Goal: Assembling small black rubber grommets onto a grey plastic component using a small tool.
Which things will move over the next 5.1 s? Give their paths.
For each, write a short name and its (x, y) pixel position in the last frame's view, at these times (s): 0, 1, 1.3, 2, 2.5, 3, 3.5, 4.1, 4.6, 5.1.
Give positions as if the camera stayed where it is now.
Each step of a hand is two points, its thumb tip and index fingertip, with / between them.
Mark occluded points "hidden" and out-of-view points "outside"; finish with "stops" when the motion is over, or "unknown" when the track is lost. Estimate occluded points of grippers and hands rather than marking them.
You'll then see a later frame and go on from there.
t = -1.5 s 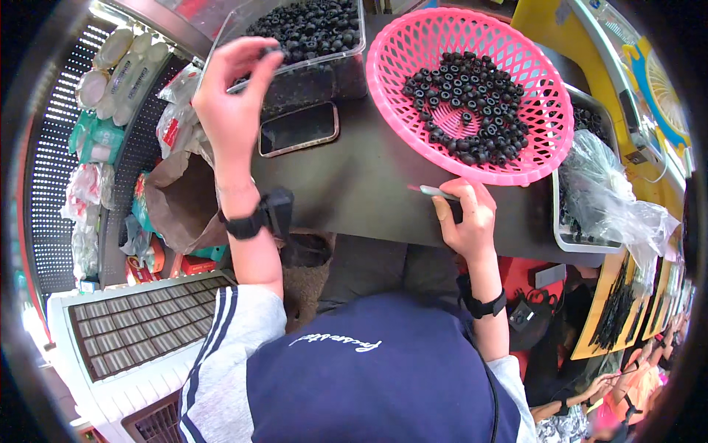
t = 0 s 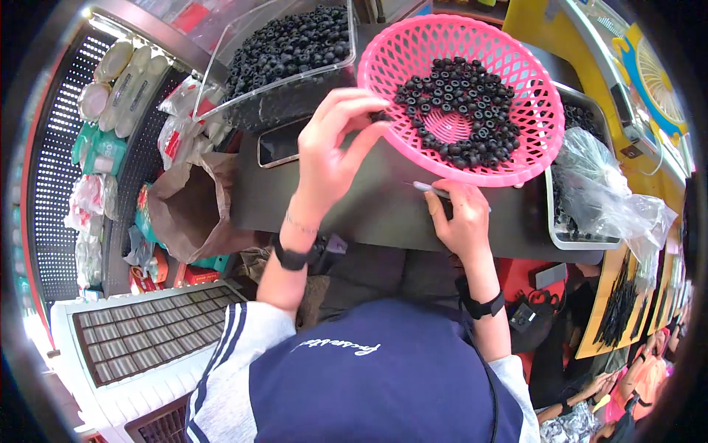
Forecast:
black rubber grommet: (378, 116) (402, 187) (403, 189) (402, 186) (402, 187) (402, 187) (402, 187) (261, 36) (404, 179) (410, 198)
left hand: (386, 125)/(381, 106) (404, 196)/(402, 179) (406, 199)/(403, 181) (404, 198)/(400, 175) (402, 197)/(395, 170) (403, 198)/(396, 161) (403, 193)/(393, 157) (263, 39)/(245, 23) (409, 188)/(400, 159) (412, 209)/(413, 185)

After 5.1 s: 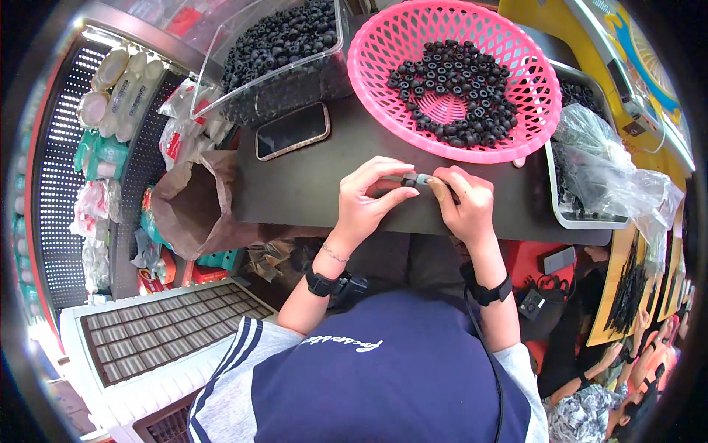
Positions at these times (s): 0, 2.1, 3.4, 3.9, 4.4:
small grey-green craft knife: (423, 179) (423, 163) (430, 163) (428, 157) (425, 166)
black rubber grommet: hidden hidden hidden (370, 150) (403, 159)
left hand: (412, 192)/(411, 167) (251, 44)/(251, 37) (465, 77)/(463, 73) (379, 154)/(373, 146) (403, 168)/(399, 147)
right hand: (429, 182)/(436, 175) (431, 170)/(436, 161) (436, 168)/(440, 160) (436, 167)/(442, 161) (433, 175)/(442, 170)

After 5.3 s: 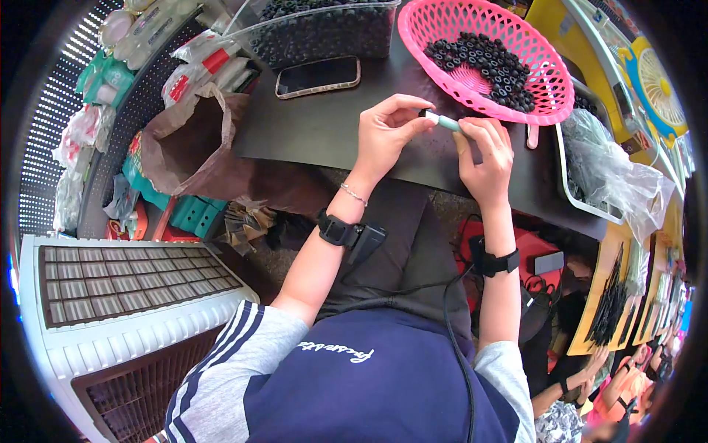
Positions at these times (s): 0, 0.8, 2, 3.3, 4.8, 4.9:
small grey-green craft knife: (447, 123) (454, 119) (454, 125) (455, 128) (464, 120) (464, 120)
black rubber grommet: (426, 113) (430, 114) (439, 122) (441, 124) (434, 122) hidden
left hand: (429, 122)/(429, 105) (430, 121)/(429, 107) (443, 134)/(446, 113) (443, 135)/(446, 121) (429, 113)/(433, 107) (415, 76)/(415, 71)
right hand: (457, 134)/(462, 126) (463, 130)/(470, 125) (464, 127)/(468, 127) (465, 127)/(467, 127) (477, 121)/(476, 124) (478, 122)/(478, 129)

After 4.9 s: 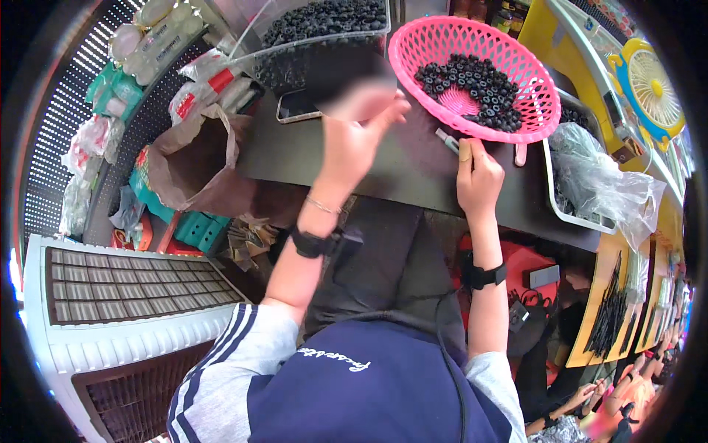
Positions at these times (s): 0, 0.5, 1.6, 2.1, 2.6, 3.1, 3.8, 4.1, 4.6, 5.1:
small grey-green craft knife: (449, 141) (442, 143) (439, 132) (430, 141) (431, 142) (429, 143) (427, 143) (441, 138) (435, 146) (434, 147)
black rubber grommet: hidden hidden hidden (409, 134) (407, 136) (408, 136) (409, 137) (413, 140) (419, 143) (418, 144)
left hand: (398, 103)/(399, 97) (420, 43)/(421, 25) (390, 120)/(396, 116) (410, 142)/(409, 125) (409, 144)/(407, 127) (410, 144)/(409, 128) (412, 145)/(410, 130) (415, 149)/(413, 132) (420, 155)/(422, 133) (422, 156)/(425, 136)
right hand: (462, 142)/(463, 149) (454, 141)/(457, 153) (447, 142)/(453, 133) (442, 152)/(441, 137) (443, 151)/(442, 140) (441, 154)/(439, 140) (440, 153)/(438, 140) (448, 147)/(449, 140) (444, 148)/(447, 147) (444, 149)/(446, 149)

